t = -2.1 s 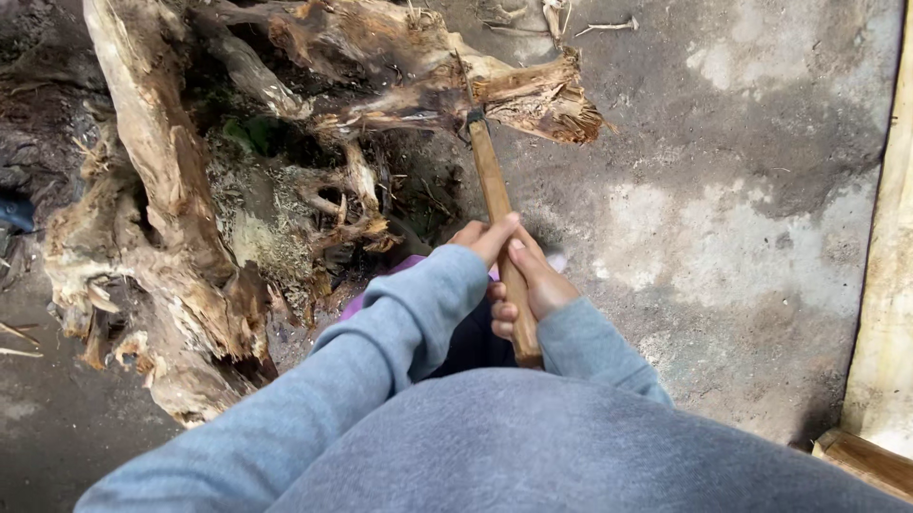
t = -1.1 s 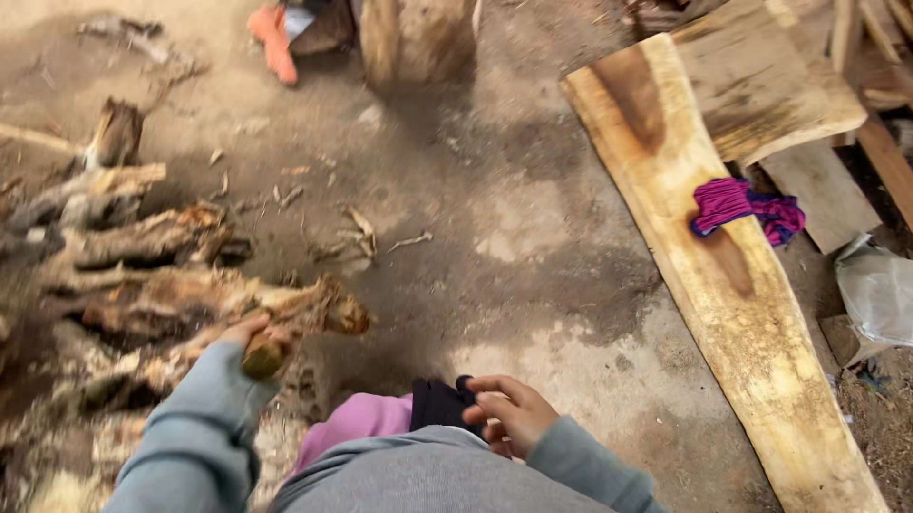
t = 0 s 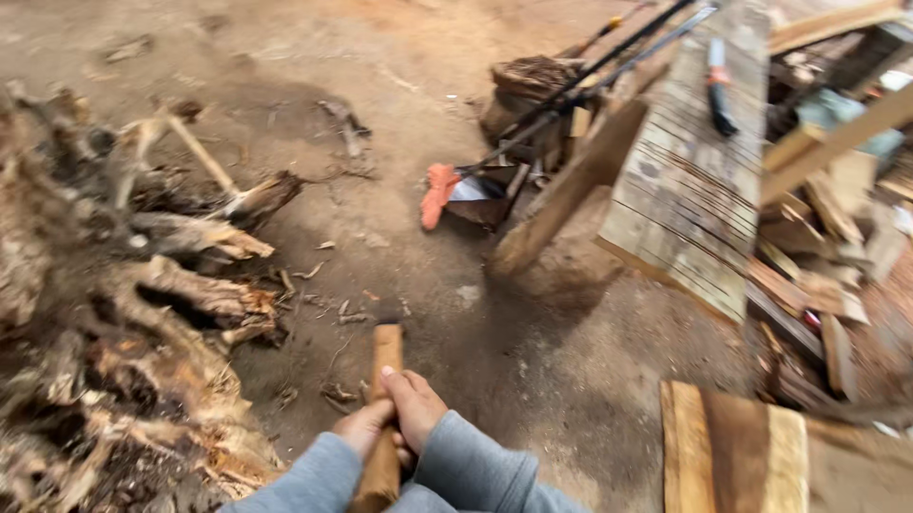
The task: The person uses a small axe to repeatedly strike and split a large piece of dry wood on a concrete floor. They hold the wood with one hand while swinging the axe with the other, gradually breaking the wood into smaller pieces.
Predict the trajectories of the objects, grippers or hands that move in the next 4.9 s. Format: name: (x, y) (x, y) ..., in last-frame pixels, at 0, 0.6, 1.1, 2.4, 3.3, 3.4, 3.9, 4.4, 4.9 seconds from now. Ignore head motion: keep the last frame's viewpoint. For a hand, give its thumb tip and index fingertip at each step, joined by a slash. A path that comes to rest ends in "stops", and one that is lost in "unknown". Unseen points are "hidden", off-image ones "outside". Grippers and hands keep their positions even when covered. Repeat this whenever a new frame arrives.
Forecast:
small axe with wooden handle: (385, 385) (453, 269) (413, 278) (267, 236) (277, 225) (276, 227) (273, 216) (278, 249) (269, 251)
left hand: (400, 406)/(399, 424) (480, 314)/(475, 317) (450, 310)/(448, 317) (329, 184)/(339, 201) (333, 163)/(341, 186) (337, 169)/(344, 198) (327, 145)/(333, 178) (342, 195)/(352, 227) (337, 196)/(340, 221)
right hand: (395, 375)/(385, 387) (442, 272)/(441, 292) (394, 282)/(399, 299) (270, 248)/(273, 255) (280, 227)/(276, 231) (280, 229)/(277, 234) (277, 215)/(278, 223) (282, 250)/(282, 250) (273, 253)/(272, 255)

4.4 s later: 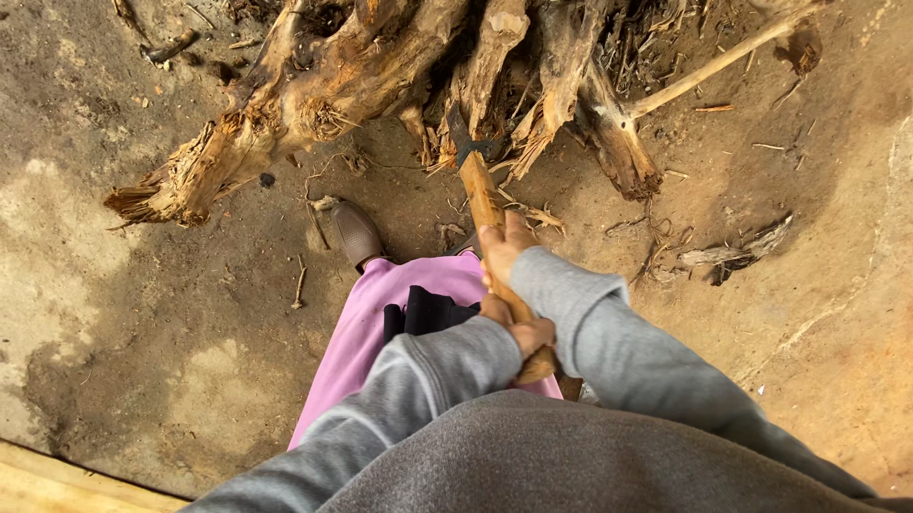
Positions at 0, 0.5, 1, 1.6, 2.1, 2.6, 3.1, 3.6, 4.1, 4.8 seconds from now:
small axe with wooden handle: (488, 221) (494, 203) (519, 248) (529, 250) (495, 253) (490, 246) (455, 189) (470, 151) (496, 238) (451, 180)
left hand: (547, 332)/(507, 323) (553, 315)/(527, 297) (574, 396)/(563, 371) (610, 359)/(592, 355) (567, 370)/(551, 360) (563, 363)/(545, 348) (509, 267)/(493, 260) (509, 257)/(486, 244) (564, 351)/(551, 338) (493, 248)/(493, 250)
right hand: (484, 229)/(492, 220) (488, 210)/(491, 203) (526, 264)/(525, 257) (542, 240)/(515, 257) (492, 262)/(496, 273) (487, 258)/(496, 263) (451, 195)/(465, 204) (462, 167)/(479, 173) (485, 247)/(494, 246) (441, 210)/(461, 197)

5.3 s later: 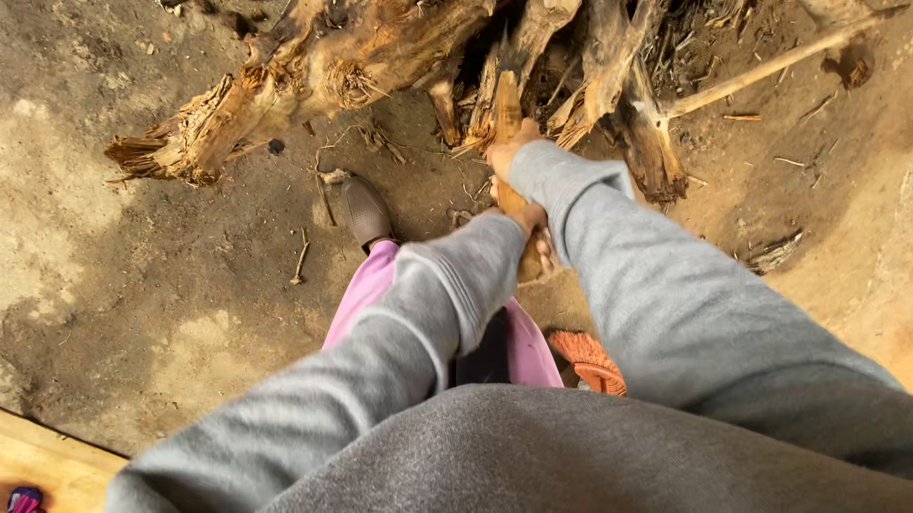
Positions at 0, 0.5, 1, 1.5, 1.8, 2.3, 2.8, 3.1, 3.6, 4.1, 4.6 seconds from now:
small axe with wooden handle: (506, 135) (492, 155) (482, 167) (482, 165) (489, 152) (473, 201) (452, 161) (418, 164) (425, 139) (419, 144) (394, 113)
left hand: (552, 210)/(537, 208) (554, 214)/(530, 209) (535, 227)/(531, 235) (530, 217)/(533, 227) (540, 213)/(529, 220) (517, 305)/(484, 291) (476, 233)/(468, 242) (402, 291)/(375, 272) (412, 237)/(389, 236) (408, 241)/(377, 234) (343, 201)/(320, 201)
right hand: (490, 161)/(505, 144) (480, 171)/(494, 160) (471, 172)/(479, 192) (475, 166)/(486, 179) (481, 155)/(487, 161) (481, 195)/(462, 217) (457, 147)/(436, 179) (414, 163)/(398, 188) (436, 136)/(404, 161) (423, 138)/(390, 162) (388, 113)/(357, 134)

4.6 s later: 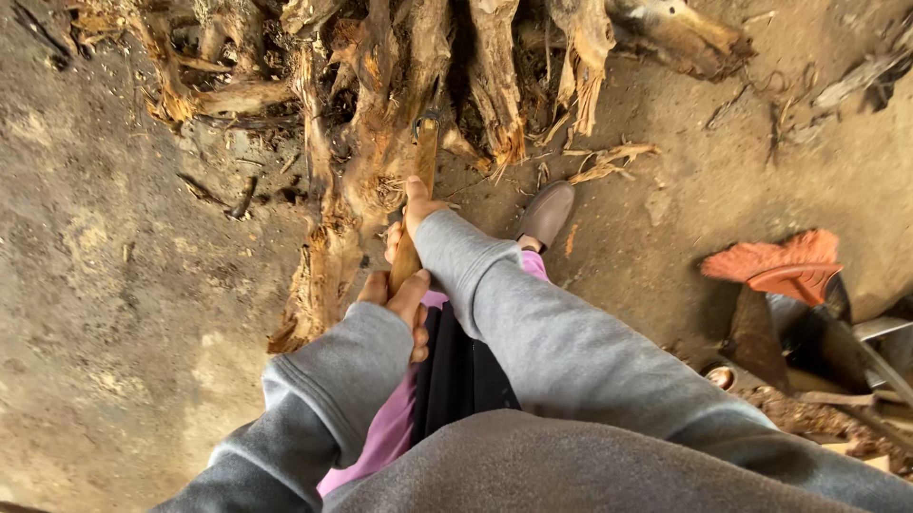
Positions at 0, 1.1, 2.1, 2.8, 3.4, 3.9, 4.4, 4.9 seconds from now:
small axe with wooden handle: (421, 174) (442, 174) (449, 179) (443, 153) (449, 218) (456, 223) (459, 219) (452, 202)
left hand: (426, 273)/(411, 283) (452, 264)/(440, 276) (463, 253)/(451, 265) (438, 249)/(426, 248) (448, 300)/(444, 319) (454, 297)/(454, 315) (457, 284)/(465, 307) (432, 247)/(447, 278)
right hand: (417, 175)/(405, 209) (455, 181)/(415, 205) (460, 177)/(426, 204) (453, 153)/(418, 185) (456, 212)/(436, 248) (461, 218)/(442, 254) (461, 209)/(451, 242) (464, 188)/(438, 214)

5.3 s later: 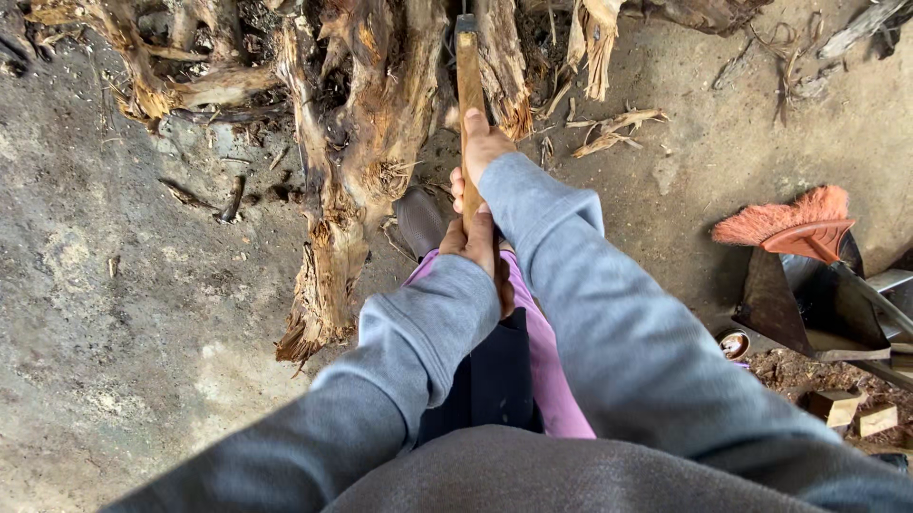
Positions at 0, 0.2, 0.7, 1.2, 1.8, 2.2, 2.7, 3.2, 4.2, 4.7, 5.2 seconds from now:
small axe with wooden handle: (471, 111) (462, 122) (479, 103) (485, 67) (479, 9) (497, 59) (469, 34) (466, 55) (463, 58) (484, 58) (474, 21)
left hand: (477, 209)/(487, 224) (466, 209)/(478, 225) (494, 181)/(497, 204) (503, 136)/(536, 163) (501, 30)/(513, 60) (522, 129)/(552, 160) (479, 104)/(511, 115) (478, 136)/(500, 173) (466, 143)/(498, 177) (495, 113)/(517, 150) (485, 92)/(526, 112)
right hand: (476, 119)/(463, 151) (464, 117)/(460, 147) (487, 87)/(468, 124) (470, 63)/(496, 101) outside/(470, 39) (503, 50)/(484, 105) (466, 15)/(462, 77) (487, 45)/(458, 90) (471, 57)/(453, 104) (495, 32)/(473, 60) (468, 8)/(463, 53)

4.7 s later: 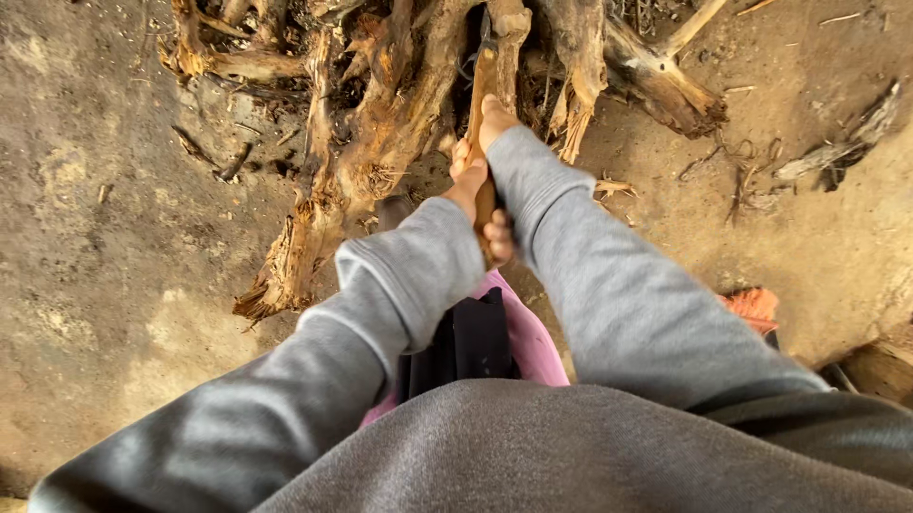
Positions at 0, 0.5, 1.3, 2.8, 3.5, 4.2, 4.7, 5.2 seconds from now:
small axe with wooden handle: (479, 114) (479, 83) (486, 101) (492, 93) (491, 165) (478, 141) (447, 193) (432, 219)
left hand: (476, 161)/(487, 195) (474, 141)/(503, 166) (491, 153)/(507, 186) (488, 146)/(526, 166) (493, 229)/(527, 259) (474, 201)/(494, 232) (437, 268)/(455, 298) (437, 296)/(444, 318)
right hand: (495, 96)/(474, 111) (478, 71)/(467, 104) (502, 86)/(468, 121) (480, 75)/(481, 126) (500, 165)/(481, 203) (488, 134)/(472, 167) (455, 192)/(440, 228) (455, 196)/(420, 230)

